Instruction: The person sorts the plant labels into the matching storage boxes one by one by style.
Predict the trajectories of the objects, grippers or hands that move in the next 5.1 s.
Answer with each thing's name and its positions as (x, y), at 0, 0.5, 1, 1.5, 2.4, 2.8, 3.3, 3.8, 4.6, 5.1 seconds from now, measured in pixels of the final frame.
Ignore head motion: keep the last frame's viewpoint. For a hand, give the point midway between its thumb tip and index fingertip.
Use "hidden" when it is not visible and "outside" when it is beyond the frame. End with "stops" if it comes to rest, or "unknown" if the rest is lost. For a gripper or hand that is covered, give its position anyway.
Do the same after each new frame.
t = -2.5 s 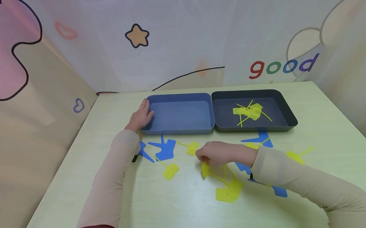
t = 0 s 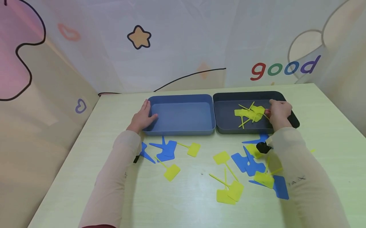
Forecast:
right hand: (266, 101) (231, 103) (219, 144) (219, 153) (220, 157) (222, 158) (227, 155) (223, 148) (219, 157) (219, 157)

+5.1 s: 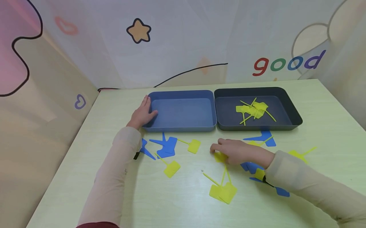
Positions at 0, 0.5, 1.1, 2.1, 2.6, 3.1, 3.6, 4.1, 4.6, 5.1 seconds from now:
yellow plant label: (221, 156) (221, 156) (224, 155) (242, 106) (254, 108) (257, 110) (256, 110) (256, 110) hidden hidden
yellow plant label: (228, 193) (228, 193) (228, 193) (228, 193) (228, 193) (228, 193) (228, 193) (228, 193) (228, 193) (217, 181)
right hand: (220, 155) (221, 153) (223, 147) (244, 103) (256, 106) (262, 105) (236, 103) (207, 161) (209, 184) (212, 178)

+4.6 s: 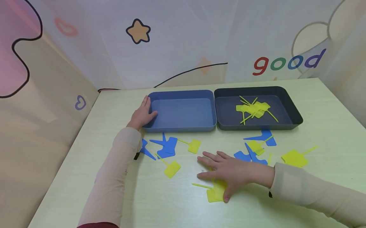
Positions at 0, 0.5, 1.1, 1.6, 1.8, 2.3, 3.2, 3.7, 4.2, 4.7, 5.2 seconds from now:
yellow plant label: (220, 189) (217, 181) (217, 174) (221, 166) (221, 147) (234, 105) (240, 110) stops
right hand: (210, 184) (213, 178) (215, 170) (220, 153) (220, 138) (237, 105) (244, 110) (244, 97) (218, 110) (205, 150) (208, 172)

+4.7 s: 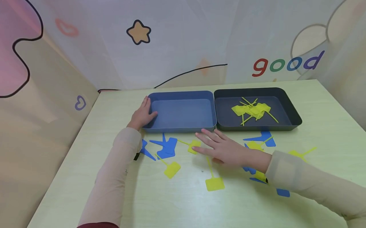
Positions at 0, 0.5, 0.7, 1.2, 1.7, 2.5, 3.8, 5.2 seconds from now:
yellow plant label: (215, 184) (215, 184) (216, 185) (216, 184) (215, 179) (215, 172) (246, 111) hidden
right hand: (205, 150) (208, 172) (210, 175) (214, 174) (217, 171) (219, 164) (247, 113) (240, 121)

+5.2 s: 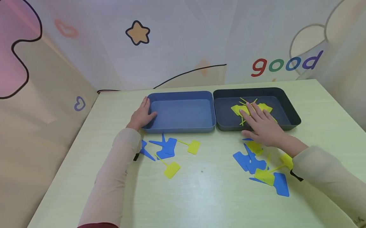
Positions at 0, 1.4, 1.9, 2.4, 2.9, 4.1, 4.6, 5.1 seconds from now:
yellow plant label: (254, 148) (255, 148) (258, 131) (249, 109) (249, 109) (252, 111) hidden hidden
right hand: (240, 121) (250, 147) (251, 131) (249, 104) (252, 107) (265, 99) (263, 130) (280, 153)

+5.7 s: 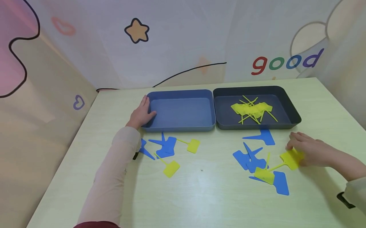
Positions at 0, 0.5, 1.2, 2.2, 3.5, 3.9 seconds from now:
yellow plant label: (297, 155) (297, 154) (298, 153) (266, 109) stops
right hand: (287, 156) (287, 155) (289, 152) (269, 106) (266, 108) (272, 92)

